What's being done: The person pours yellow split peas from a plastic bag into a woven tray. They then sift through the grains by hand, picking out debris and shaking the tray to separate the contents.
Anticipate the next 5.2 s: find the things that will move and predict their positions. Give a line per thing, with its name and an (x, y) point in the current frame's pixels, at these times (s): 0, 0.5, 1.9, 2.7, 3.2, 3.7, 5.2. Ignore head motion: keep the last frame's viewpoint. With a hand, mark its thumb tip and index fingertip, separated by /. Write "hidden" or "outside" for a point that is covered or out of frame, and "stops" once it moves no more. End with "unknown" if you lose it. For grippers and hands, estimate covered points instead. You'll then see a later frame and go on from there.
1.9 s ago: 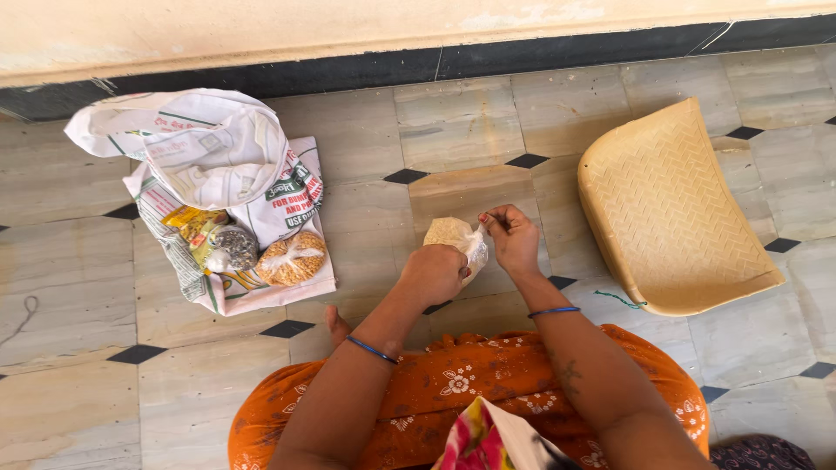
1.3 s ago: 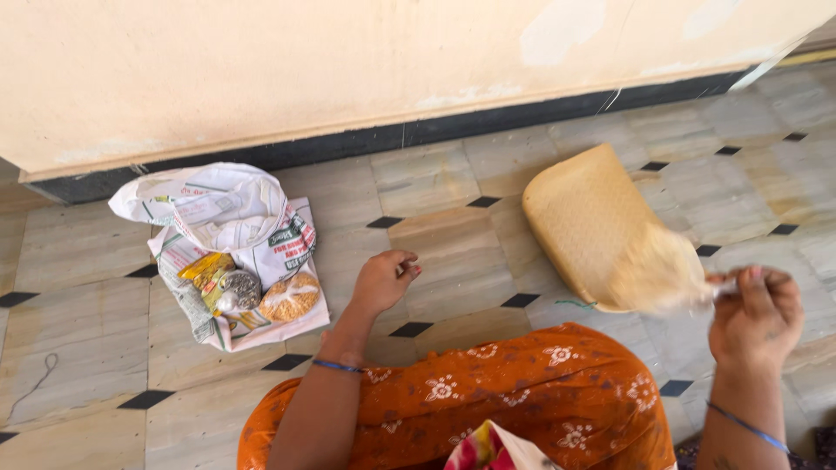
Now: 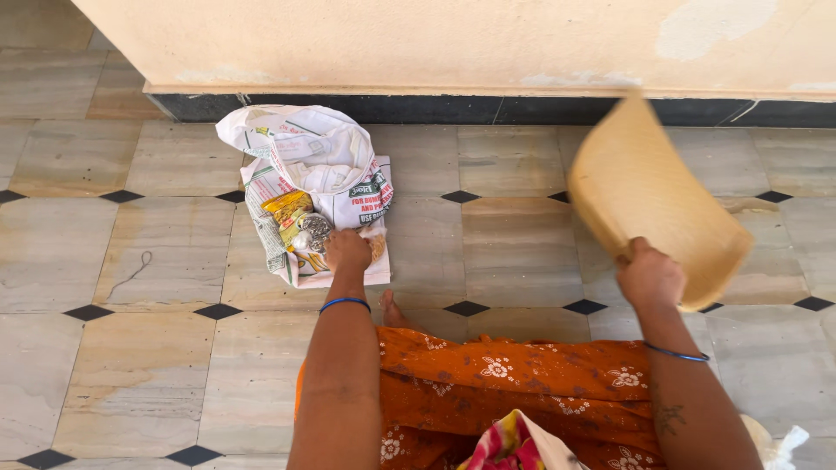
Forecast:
woven winnowing tray: (653, 202) (519, 235) (542, 230) stops
clear plastic bag for yellow split peas: (370, 244) (423, 222) (498, 255) (489, 253) (443, 226) stops
flat white sack with wheat print: (255, 128) (255, 128) (255, 128) (237, 115) (227, 78) (158, 124) (400, 158)
open white sack with rolled rim: (333, 163) (333, 163) (333, 163) (333, 163) (333, 163) (321, 154) (237, 156)
flat pinkish-white printed sack: (307, 261) (307, 261) (307, 261) (307, 261) (307, 261) (324, 248) (223, 263)
small bag of dark seeds: (311, 234) (311, 234) (311, 234) (311, 234) (311, 234) (312, 220) (203, 232)
left hand: (366, 242)/(349, 238) (408, 221)/(399, 219) (488, 240)/(487, 238) (296, 128)/(291, 110) (134, 69)/(121, 61) (116, 106)/(128, 102) (354, 212)/(352, 199)
right hand: (618, 258)/(635, 254) (554, 305)/(549, 297) (504, 259)/(510, 252) (504, 269)/(508, 261) (487, 249)/(488, 230) (341, 221)/(365, 174) (444, 184)/(447, 183)

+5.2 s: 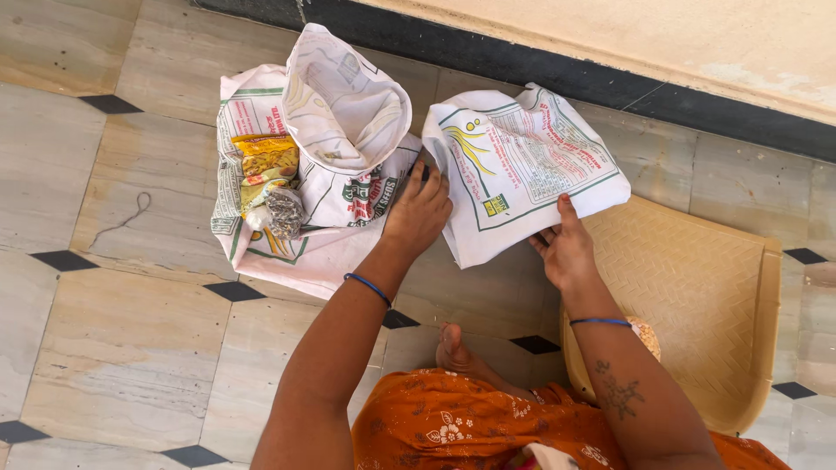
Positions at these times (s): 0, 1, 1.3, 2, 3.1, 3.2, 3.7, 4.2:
clear plastic bag for yellow split peas: (644, 339) (644, 339) (644, 339) (744, 366) outside outside outside outside
flat white sack with wheat print: (522, 170) (463, 195) (451, 195) (472, 214) stops
left hand: (442, 212)/(441, 195) (449, 214)/(436, 170) (446, 219)/(424, 165) (665, 325)/(640, 268) (658, 338)/(671, 309) (654, 333)/(668, 308) (643, 300)/(642, 293) (645, 325)/(648, 312)
right hand: (557, 206)/(552, 200) (448, 268)/(458, 215) (620, 317)/(624, 276) (625, 311)/(645, 275) (660, 326)/(671, 328) (658, 324)/(671, 328) (656, 340)/(673, 324) (653, 322)/(657, 313)

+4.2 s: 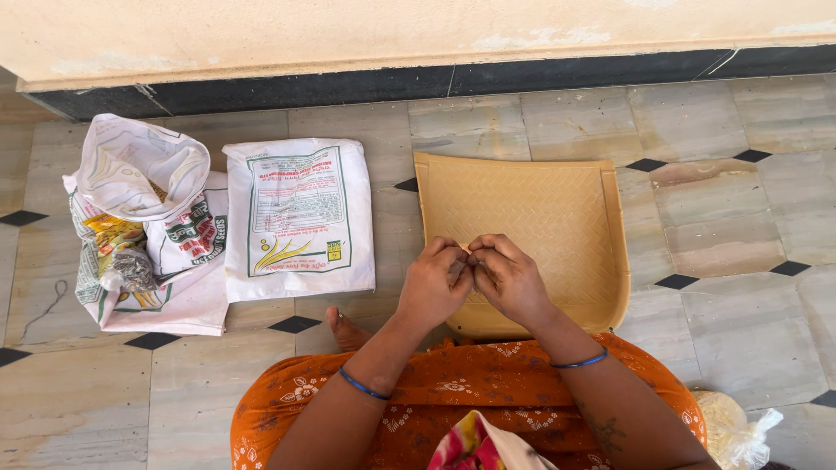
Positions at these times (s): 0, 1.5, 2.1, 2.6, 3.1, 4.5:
clear plastic bag for yellow split peas: (469, 258) (464, 273) (454, 266) (463, 255) (456, 278) (447, 275)
left hand: (466, 272)/(465, 260) (459, 265)/(449, 263) (431, 239)/(428, 237) (450, 248)/(447, 244) (441, 250)/(438, 249) (462, 250)/(449, 247)
right hand: (477, 268)/(474, 258) (473, 264)/(482, 251) (469, 268)/(462, 255) (461, 268)/(470, 246) (455, 276)/(469, 276) (458, 278)/(463, 262)

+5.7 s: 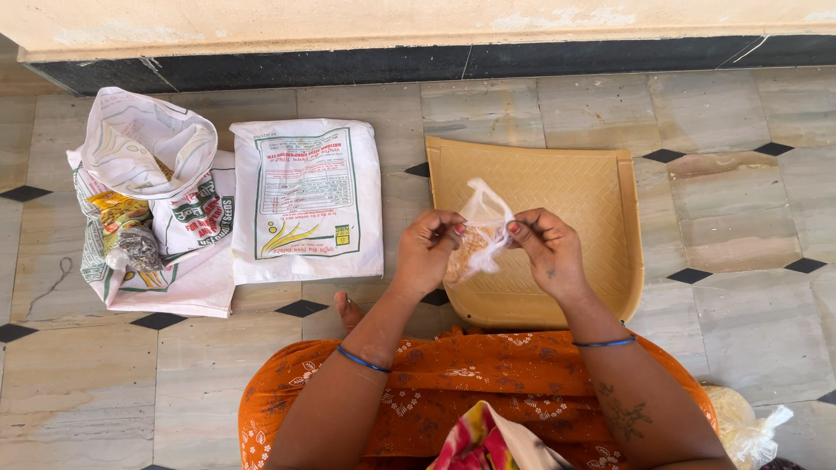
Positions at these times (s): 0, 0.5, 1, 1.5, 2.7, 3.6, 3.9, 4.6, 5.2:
clear plastic bag for yellow split peas: (475, 238) (491, 238) (476, 241) (488, 241) (303, 207) (308, 212) (311, 212) (305, 198) (303, 194)
left hand: (461, 230)/(464, 223) (476, 238)/(477, 231) (479, 465)/(513, 432) outside (283, 206)/(267, 198) (309, 244)/(267, 202) (300, 234)/(287, 209) (283, 213)/(277, 194) (279, 205)/(275, 188)
right hand: (515, 227)/(510, 224) (484, 263)/(498, 208) (498, 235)/(501, 232) (508, 219)/(514, 219) (357, 229)/(363, 209) (350, 265)/(355, 232) (348, 268)/(355, 230) (370, 260)/(369, 230) (420, 257)/(450, 211)

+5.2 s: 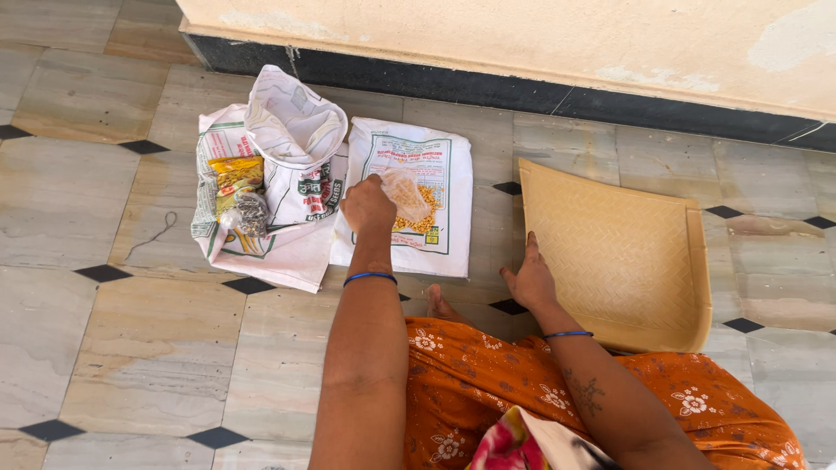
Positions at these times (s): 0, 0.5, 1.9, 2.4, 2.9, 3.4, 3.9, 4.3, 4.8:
woven winnowing tray: (617, 258) (583, 258) (597, 261) stops
clear plastic bag for yellow split peas: (404, 195) (390, 191) (536, 275) (540, 275) (550, 270) (559, 268) (561, 267) (552, 266) (558, 254)
left hand: (380, 202)/(379, 185) (382, 204)/(365, 186) (520, 270)/(524, 255) (521, 272)/(514, 251) (535, 262)/(525, 261) (549, 271)/(524, 254) (535, 303)/(528, 274) (515, 287)/(515, 274) (536, 264)/(528, 253)
right hand: (503, 272)/(537, 233) (472, 278)/(508, 236) (590, 244)/(575, 242) (575, 276)/(571, 264) (567, 268)/(571, 260) (563, 270)/(568, 271) (575, 262)/(575, 245) (580, 260)/(580, 243) (581, 258)/(581, 244)

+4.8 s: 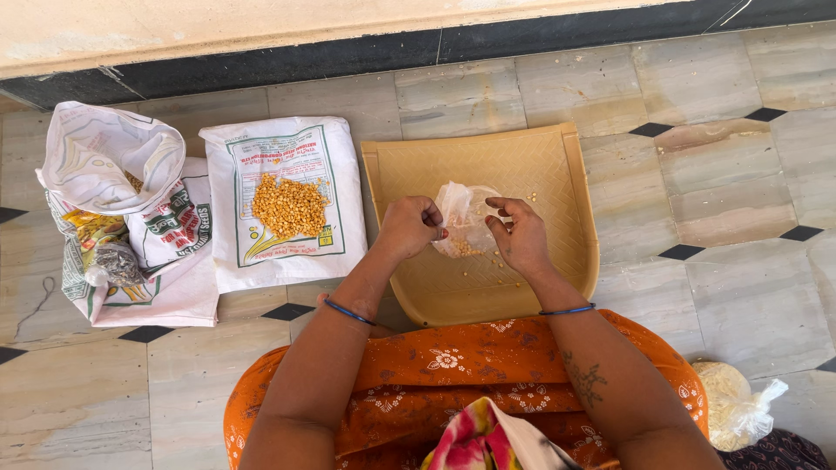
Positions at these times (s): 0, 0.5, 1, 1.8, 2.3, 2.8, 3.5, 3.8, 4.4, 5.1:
clear plastic bag for yellow split peas: (465, 219) (455, 217) (447, 215) (460, 231) (466, 205) (490, 198) (480, 201) (470, 209) (389, 136) (199, 121)
left hand: (445, 234)/(436, 225) (460, 208)/(448, 205) (463, 201)/(456, 196) (458, 203)/(452, 197) (456, 187)/(455, 176) outside (445, 409)/(466, 395) (456, 198)/(431, 141) (329, 147)/(328, 149) (245, 156)/(241, 157)
right hand: (489, 218)/(488, 203) (492, 213)/(489, 200) (470, 221)/(472, 211) (479, 225)/(481, 191) (490, 211)/(492, 207) (519, 212)/(521, 212) (507, 217)/(507, 212) (503, 212)/(499, 212) (521, 203)/(527, 181) (514, 217)/(520, 197)

